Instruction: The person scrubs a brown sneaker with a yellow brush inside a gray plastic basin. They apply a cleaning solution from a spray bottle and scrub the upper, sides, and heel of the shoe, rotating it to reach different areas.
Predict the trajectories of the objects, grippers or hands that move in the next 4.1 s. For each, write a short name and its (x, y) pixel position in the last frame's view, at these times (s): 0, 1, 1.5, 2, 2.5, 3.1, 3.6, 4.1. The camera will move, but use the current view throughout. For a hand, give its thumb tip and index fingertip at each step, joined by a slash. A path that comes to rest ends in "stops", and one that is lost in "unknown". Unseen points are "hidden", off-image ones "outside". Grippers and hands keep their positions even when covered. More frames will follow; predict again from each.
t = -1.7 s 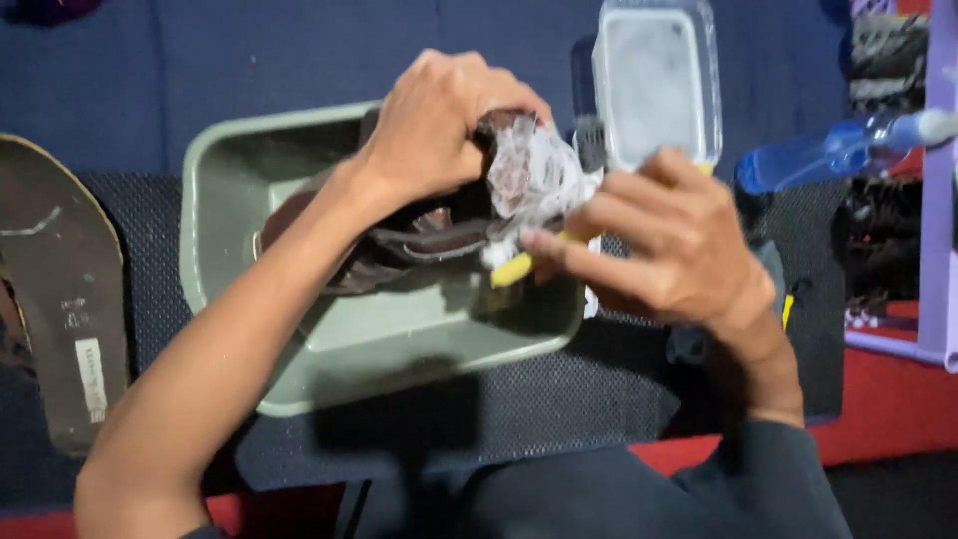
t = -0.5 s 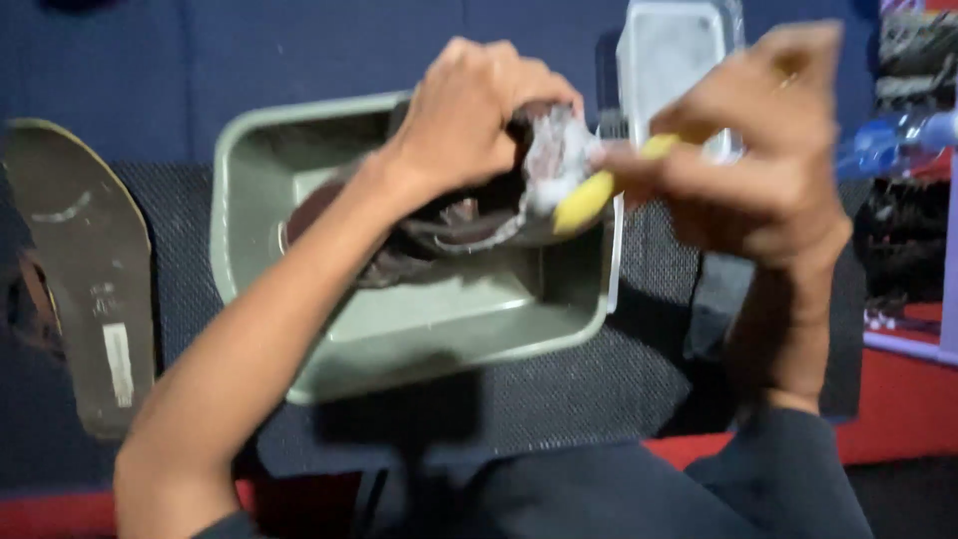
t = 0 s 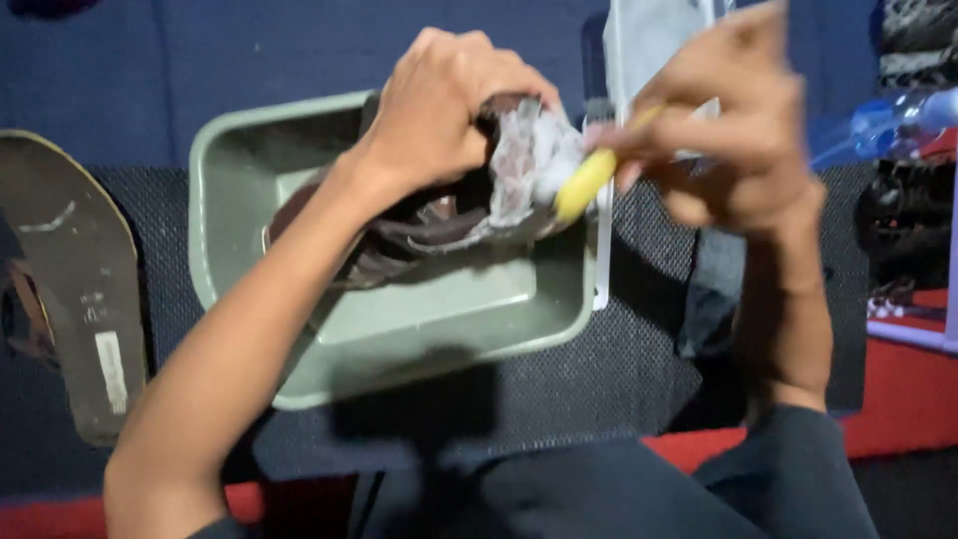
yellow brush: (615, 148) (667, 163) (715, 121) (725, 125) (714, 148) (730, 153) (729, 147) (712, 151)
left hand: (501, 125)/(554, 121) (504, 124)/(549, 125) (495, 125)/(543, 126) (479, 123)/(540, 123) (489, 127)/(538, 127) (478, 128)/(550, 120) stops
right hand: (633, 217)/(591, 185) (676, 157)/(665, 149) (704, 141)/(704, 123) (726, 135)/(719, 109) (705, 164)/(709, 136) (724, 166)/(729, 131) (732, 167)/(727, 137) (722, 169)/(721, 139)

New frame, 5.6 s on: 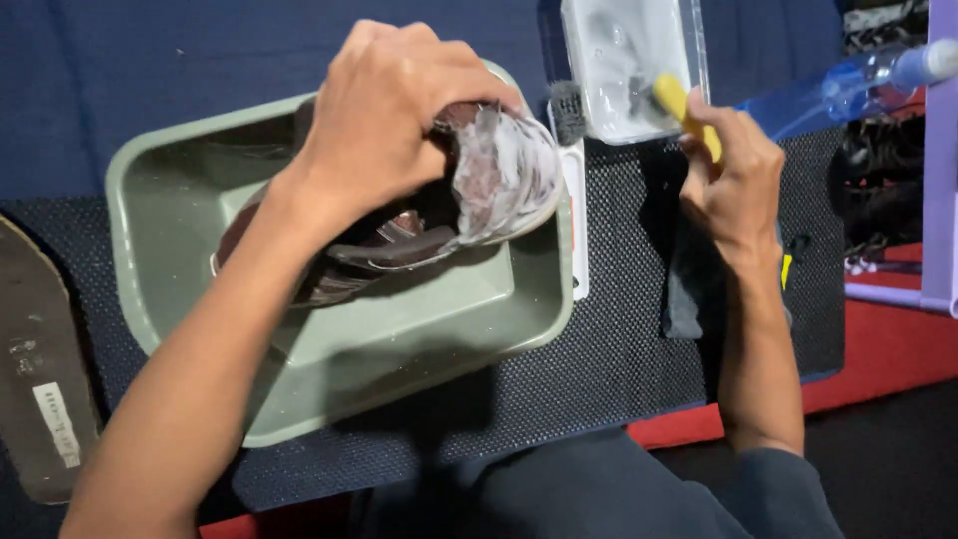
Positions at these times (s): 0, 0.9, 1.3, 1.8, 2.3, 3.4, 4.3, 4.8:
yellow brush: (693, 121) (710, 118) (729, 112) (702, 134) (574, 156) (552, 168) (565, 164) (585, 128)
right hand: (707, 142)/(698, 115) (707, 144)/(705, 114) (717, 139)/(723, 111) (719, 142)/(715, 119) (584, 173)/(558, 148) (556, 181)/(531, 167) (588, 150)/(578, 167) (570, 147)/(572, 136)

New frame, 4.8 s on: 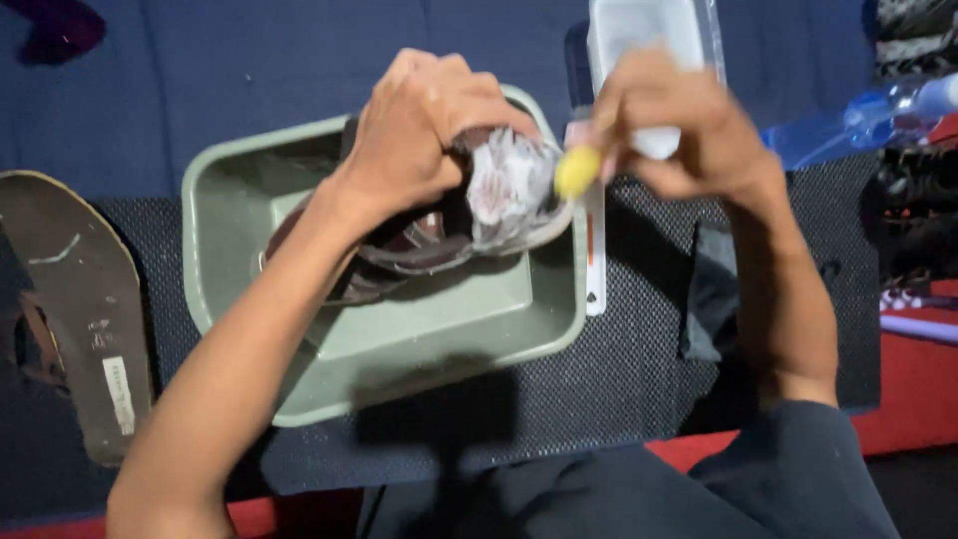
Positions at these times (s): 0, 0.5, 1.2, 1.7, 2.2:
yellow brush: (596, 148) (595, 139) (600, 175) (602, 180) (591, 159)
right hand: (582, 165)/(584, 155) (609, 157)/(621, 189) (597, 181)/(594, 176) (601, 173)/(616, 171) (581, 164)/(605, 181)

